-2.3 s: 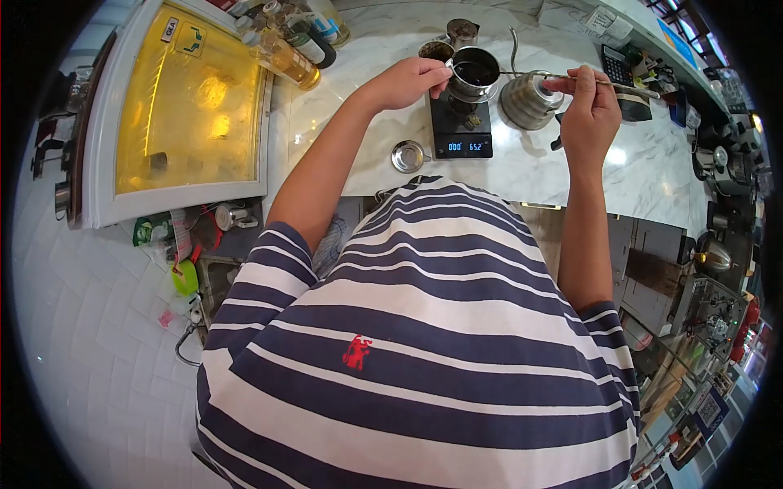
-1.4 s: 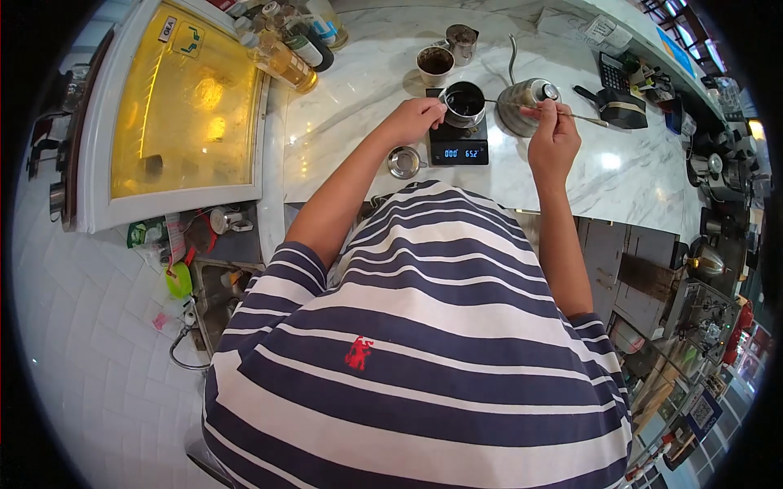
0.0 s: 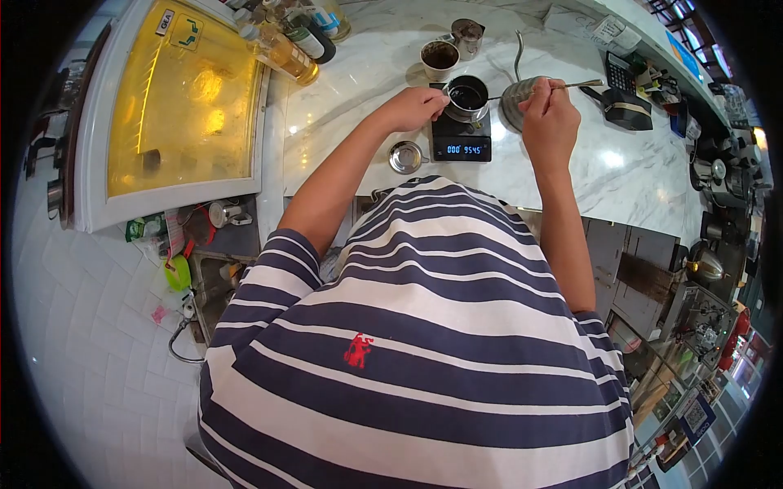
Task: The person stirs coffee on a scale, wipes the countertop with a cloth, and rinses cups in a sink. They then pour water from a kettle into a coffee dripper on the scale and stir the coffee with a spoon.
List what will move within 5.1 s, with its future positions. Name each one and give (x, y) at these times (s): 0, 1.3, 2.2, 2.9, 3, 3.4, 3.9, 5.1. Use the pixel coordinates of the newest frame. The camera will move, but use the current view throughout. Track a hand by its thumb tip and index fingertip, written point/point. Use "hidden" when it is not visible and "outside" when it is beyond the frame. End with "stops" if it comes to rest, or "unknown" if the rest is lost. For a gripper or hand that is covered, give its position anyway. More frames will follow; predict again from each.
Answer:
long metal bar spoon: (536, 92) (528, 81) (537, 71) (544, 74) (543, 76) (542, 84) (540, 95) (538, 101)
right hand: (538, 79)/(534, 89) (530, 69)/(531, 79) (532, 63)/(530, 70) (538, 67)/(535, 74) (537, 68)/(534, 75) (534, 76)/(531, 84) (532, 88)/(530, 96) (531, 94)/(526, 98)

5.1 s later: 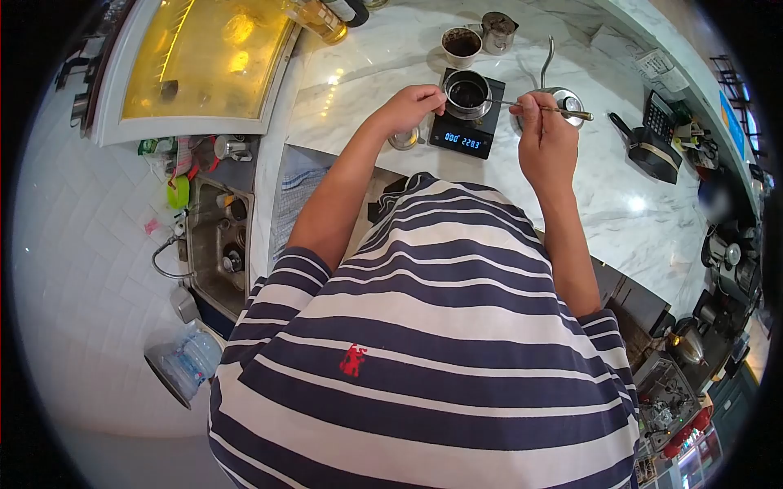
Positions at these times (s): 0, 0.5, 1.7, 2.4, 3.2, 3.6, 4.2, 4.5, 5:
metal phin coffee dripper: (467, 93) (469, 93) (481, 70) (478, 81) (477, 72) (477, 67) (477, 68) (477, 69) (482, 76)
long metal bar spoon: (532, 106) (530, 111) (576, 96) (573, 103) (559, 108) (566, 108) (560, 109) (555, 112) (567, 114)
left hand: (445, 98)/(441, 112) (446, 98)/(443, 111) (452, 68)/(447, 81) (451, 81)/(444, 94) (450, 76)/(449, 87) (450, 73)/(449, 85) (449, 75)/(449, 84) (450, 76)/(448, 83) (455, 82)/(454, 91)
right hand: (524, 97)/(522, 101) (523, 101)/(519, 106) (581, 89)/(567, 85) (582, 96)/(566, 95) (549, 100)/(545, 102) (565, 102)/(554, 101) (554, 102)/(540, 93) (544, 109)/(534, 98) (569, 106)/(553, 102)

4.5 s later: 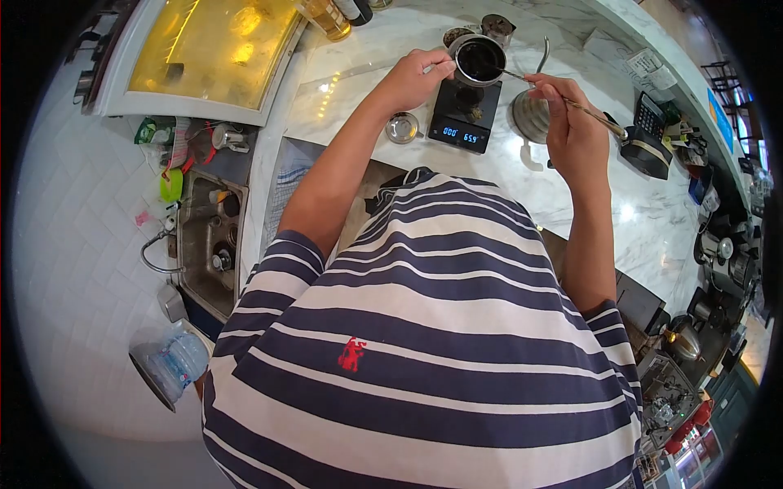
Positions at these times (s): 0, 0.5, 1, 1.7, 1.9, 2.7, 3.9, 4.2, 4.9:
metal phin coffee dripper: (478, 61) (483, 68) (481, 71) (481, 71) (481, 69) (481, 69) (488, 74) (484, 73) (485, 65)
long metal bar spoon: (554, 92) (565, 96) (555, 90) (555, 91) (555, 94) (547, 108) (556, 110) (550, 105) (565, 105)
left hand: (453, 67)/(450, 75) (457, 73)/(455, 82) (457, 78)/(455, 84) (455, 78)/(453, 85) (455, 74)/(452, 82) (459, 74)/(454, 81) (464, 81)/(462, 87) (461, 81)/(458, 88) (461, 75)/(458, 82)
right hand: (544, 88)/(534, 80) (567, 88)/(551, 86) (545, 82)/(536, 83) (547, 86)/(536, 84) (544, 92)/(536, 82) (543, 114)/(531, 94) (546, 98)/(544, 80) (539, 94)/(537, 74) (558, 94)/(559, 75)

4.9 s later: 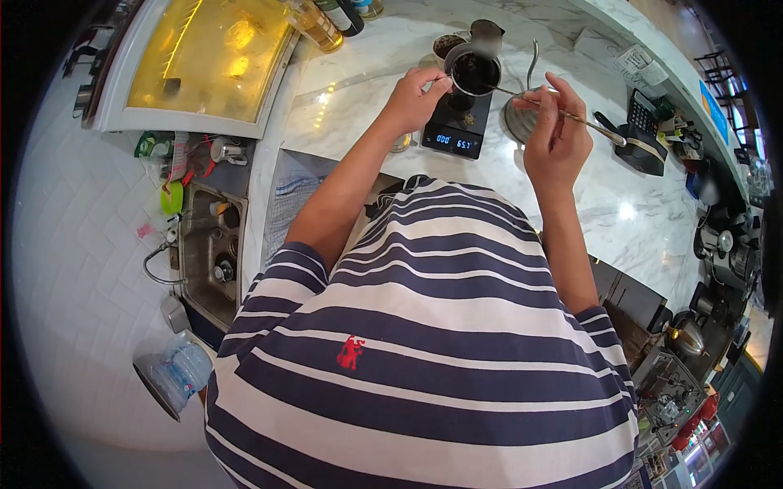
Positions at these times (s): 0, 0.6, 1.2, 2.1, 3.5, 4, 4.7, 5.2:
metal phin coffee dripper: (473, 71) (469, 66) (468, 70) (466, 74) (470, 77) (465, 84) (439, 70) (424, 75)
long metal bar spoon: (552, 108) (547, 100) (539, 103) (534, 104) (548, 111) (543, 112) (560, 119) (555, 121)
left hand: (450, 83)/(448, 89) (445, 81)/(446, 87) (445, 81)/(443, 87) (444, 85)/(441, 93) (449, 88)/(446, 95) (445, 93)/(440, 95) (419, 81)/(421, 90) (403, 85)/(408, 95)
right hand: (543, 97)/(544, 77) (543, 91)/(543, 71) (533, 99)/(525, 73) (524, 99)/(519, 70) (561, 109)/(556, 92) (573, 115)/(566, 103) (597, 136)/(593, 124) (587, 134)/(581, 122)

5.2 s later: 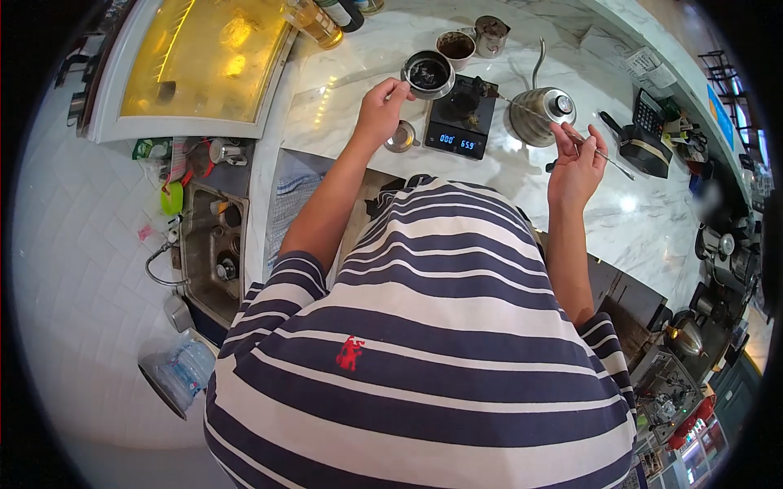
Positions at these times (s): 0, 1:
metal phin coffee dripper: (428, 75) (413, 85)
long metal bar spoon: (562, 125) (515, 121)
left hand: (406, 85)/(411, 95) (392, 98)/(398, 109)
right hand: (594, 139)/(589, 126) (514, 122)/(507, 110)

